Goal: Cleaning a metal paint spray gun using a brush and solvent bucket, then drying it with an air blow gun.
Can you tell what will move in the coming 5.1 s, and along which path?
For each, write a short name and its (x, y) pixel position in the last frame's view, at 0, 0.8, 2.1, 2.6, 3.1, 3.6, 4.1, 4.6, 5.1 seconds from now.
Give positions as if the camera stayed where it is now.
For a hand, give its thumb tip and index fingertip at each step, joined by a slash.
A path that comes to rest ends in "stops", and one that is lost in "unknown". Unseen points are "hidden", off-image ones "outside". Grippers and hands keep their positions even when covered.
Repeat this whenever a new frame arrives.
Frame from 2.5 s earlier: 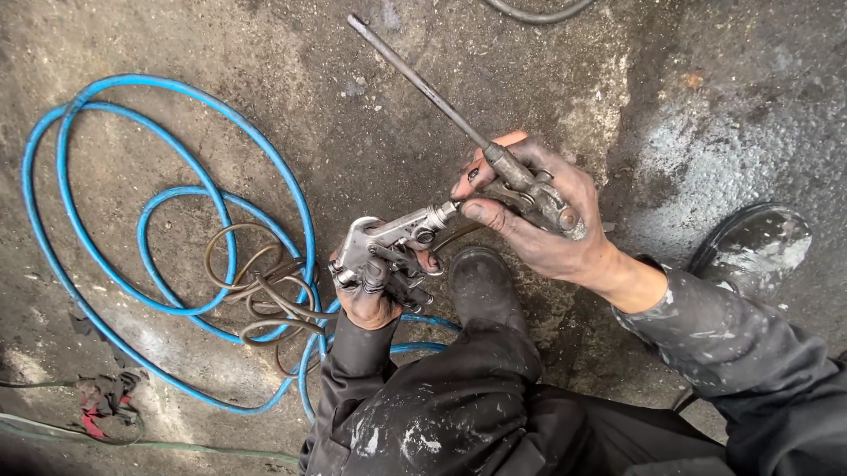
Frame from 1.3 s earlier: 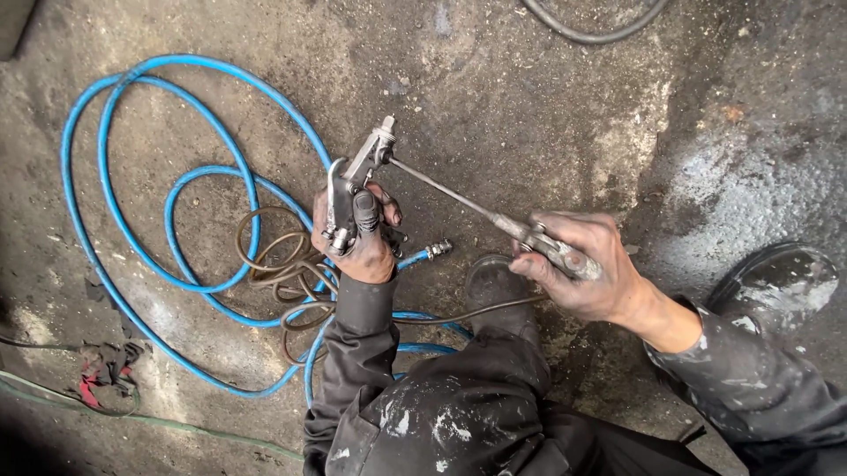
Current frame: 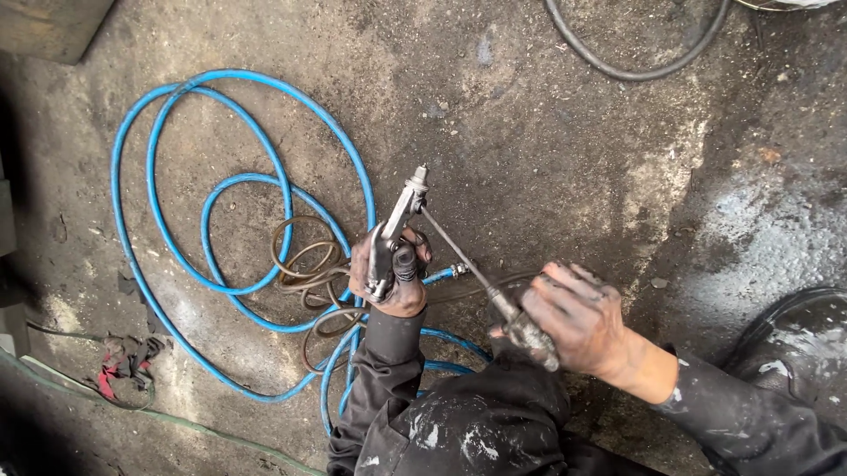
long-nozzle air blow gun: (510, 312) (534, 296) (542, 286) (547, 287) (552, 290) (556, 276) (549, 277) (535, 288) (530, 296)
left hand: (405, 249)/(403, 228) (385, 252)/(395, 235) (396, 246)/(396, 231) (405, 234)/(409, 213) (390, 252)/(396, 221) (400, 232)/(400, 226) (403, 232)/(412, 228) (397, 230)/(407, 231) (396, 234)/(404, 230)
right hand: (506, 315)/(521, 300) (532, 320)/(539, 300) (530, 310)/(547, 301) (534, 320)/(524, 290) (548, 326)/(531, 286) (554, 316)/(549, 296) (538, 311)/(546, 294) (530, 311)/(535, 290) (519, 326)/(528, 304)

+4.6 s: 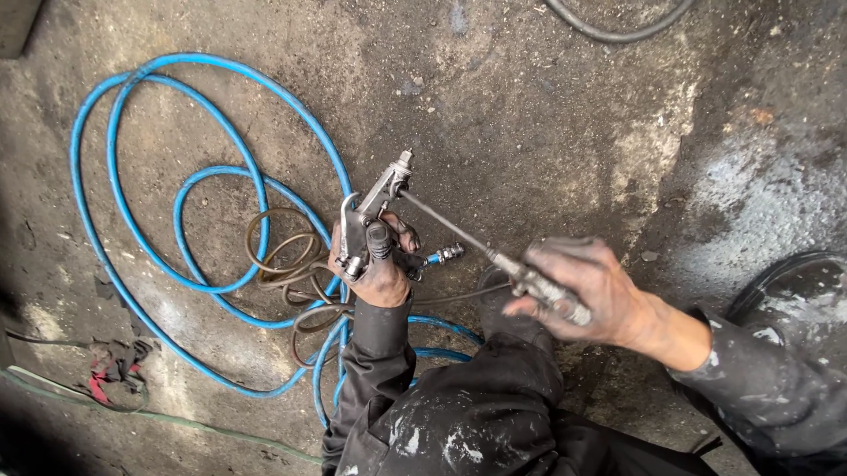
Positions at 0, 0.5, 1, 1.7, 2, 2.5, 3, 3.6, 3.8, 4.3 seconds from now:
metal paint spray gun: (368, 212) (367, 217) (362, 218) (366, 212) (361, 213) (368, 186) (362, 177) (369, 184) (368, 184) (372, 190)
long-nozzle air blow gun: (521, 275) (517, 283) (544, 251) (551, 262) (577, 260) (558, 266) (557, 251) (546, 235) (545, 234) (537, 244)
left hand: (369, 227)/(381, 225) (369, 230)/(379, 224) (365, 232)/(375, 226) (344, 217)/(385, 211) (347, 217)/(382, 218) (369, 190)/(370, 166) (364, 183)/(371, 171) (376, 192)/(377, 177) (374, 196)/(378, 176) (378, 202)/(378, 181)
right hand: (518, 300)/(522, 277) (507, 316)/(516, 292) (531, 292)/(546, 279) (555, 300)/(524, 261) (571, 304)/(554, 274) (547, 296)/(538, 264) (543, 285)/(535, 275) (533, 260)/(548, 269) (529, 268)/(553, 276) (524, 269)/(541, 271)

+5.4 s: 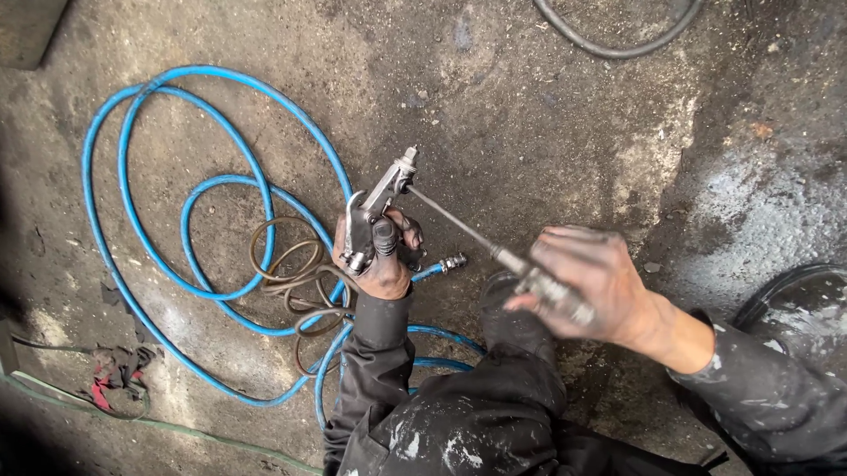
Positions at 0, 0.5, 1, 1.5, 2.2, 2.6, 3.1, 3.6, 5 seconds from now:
metal paint spray gun: (372, 209) (366, 210) (371, 225) (366, 228) (361, 202) (364, 194) (363, 196) (366, 194) (372, 230)
long-nozzle air blow gun: (525, 271) (518, 304) (530, 299) (549, 288) (568, 257) (541, 275) (542, 287) (545, 289) (563, 302)
left hand: (375, 222)/(381, 200) (361, 222)/(380, 203) (385, 244)/(376, 228) (392, 246)/(379, 229) (362, 210)/(361, 180) (354, 209)/(371, 181) (357, 201)/(371, 188) (361, 196)/(382, 190) (338, 239)/(370, 212)
right hand: (516, 302)/(530, 284) (509, 329)/(522, 294) (514, 332)/(536, 301) (539, 320)/(555, 302) (556, 297)/(541, 265) (527, 321)/(522, 257) (535, 339)/(536, 294) (532, 335)/(543, 304) (567, 354)/(542, 286)

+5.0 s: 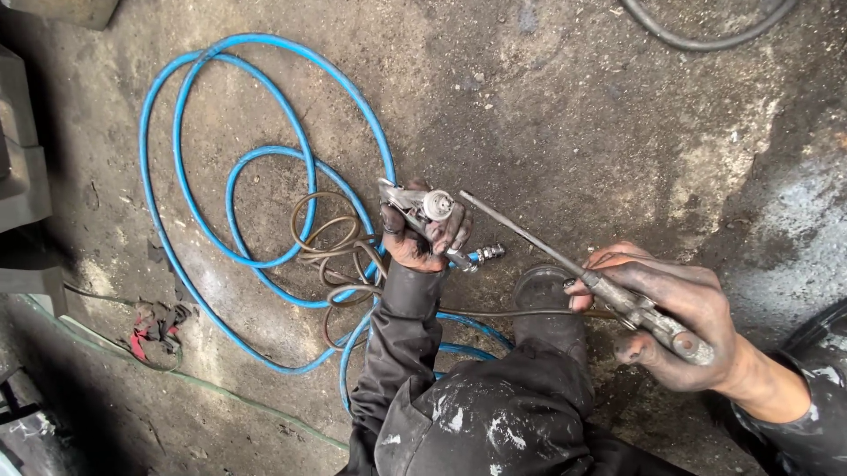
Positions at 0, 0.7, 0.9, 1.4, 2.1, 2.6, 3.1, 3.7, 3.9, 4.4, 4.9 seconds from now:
metal paint spray gun: (417, 209) (415, 205) (419, 196) (402, 140) (414, 132) (400, 127) (390, 127) (391, 131) (392, 134) (385, 136) (393, 140)
long-nozzle air blow gun: (617, 297) (652, 310) (659, 300) (601, 296) (568, 303) (550, 291) (550, 293) (542, 299) stops
left hand: (382, 215)/(417, 190) (378, 208)/(407, 180) (382, 201)/(416, 179) (388, 151)/(425, 119) (410, 133)/(428, 103) (395, 129)/(399, 110) (386, 132)/(397, 106) (384, 136)/(397, 114) (387, 138)/(399, 119) (385, 142)/(395, 119) (392, 150)/(408, 124)
right hand: (615, 351)/(594, 279) (649, 355)/(634, 313) (653, 350)/(634, 299) (583, 331)/(582, 308) (554, 344)/(567, 320) (540, 320)/(554, 300) (539, 317)/(547, 293) (534, 324)/(541, 292) (534, 319)/(542, 290) (534, 321)/(540, 293) (547, 302)/(527, 271)

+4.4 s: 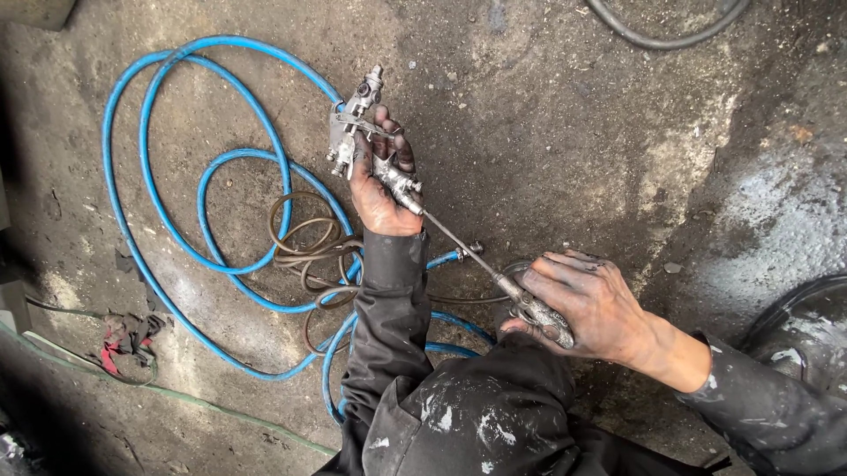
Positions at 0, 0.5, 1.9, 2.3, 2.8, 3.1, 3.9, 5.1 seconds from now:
metal paint spray gun: (361, 136) (369, 140) (342, 174) (347, 194) (349, 199) (318, 199) (383, 198) (388, 208)
long-nozzle air blow gun: (520, 296) (516, 296) (518, 316) (524, 341) (522, 333) (554, 342) (563, 249) (558, 254)
left hand: (361, 142)/(370, 119) (368, 150)/(383, 124) (348, 183)/(362, 158) (355, 206)/(369, 186) (363, 212)/(374, 187) (329, 214)/(331, 176) (402, 207)/(402, 196) (408, 221)/(411, 212)
right hand: (514, 317)/(519, 288) (526, 297)/(506, 268) (524, 312)/(494, 286) (507, 331)/(511, 319) (509, 324)/(512, 310) (544, 352)/(531, 321) (558, 279)/(566, 271) (546, 283)/(567, 278)

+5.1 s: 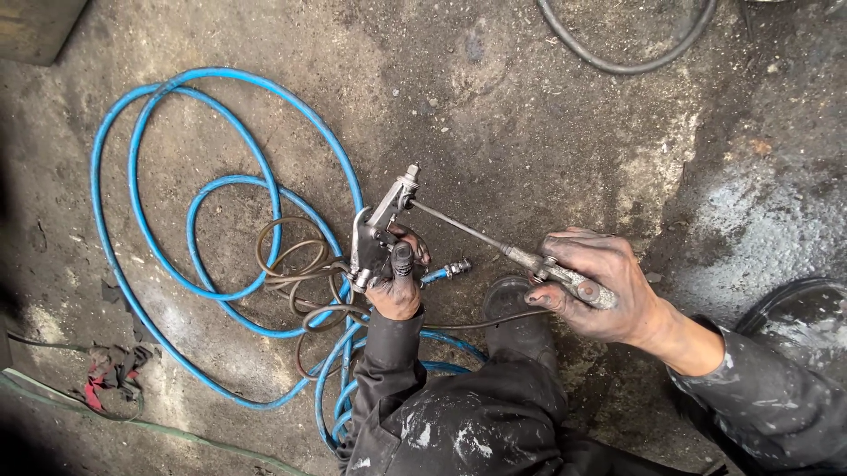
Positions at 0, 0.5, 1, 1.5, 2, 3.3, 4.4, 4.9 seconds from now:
metal paint spray gun: (377, 227) (379, 230) (406, 221) (390, 235) (465, 251) (400, 255) (384, 212) (381, 204)
long-nozzle air blow gun: (541, 266) (537, 271) (554, 258) (566, 246) (630, 258) (572, 348) (569, 300) (542, 281)
left hand: (397, 239)/(400, 230) (398, 239)/(399, 227) (420, 249)/(397, 214) (410, 260)/(396, 253) (459, 281)/(435, 240) (359, 263)/(398, 239) (381, 222)/(377, 190) (382, 217)/(372, 188)
right hand: (531, 294)/(551, 289) (519, 301)/(540, 289) (539, 286)/(564, 287) (553, 291)/(557, 241) (620, 295)/(618, 268) (571, 410)/(546, 339) (561, 343)/(561, 276) (537, 321)/(536, 262)

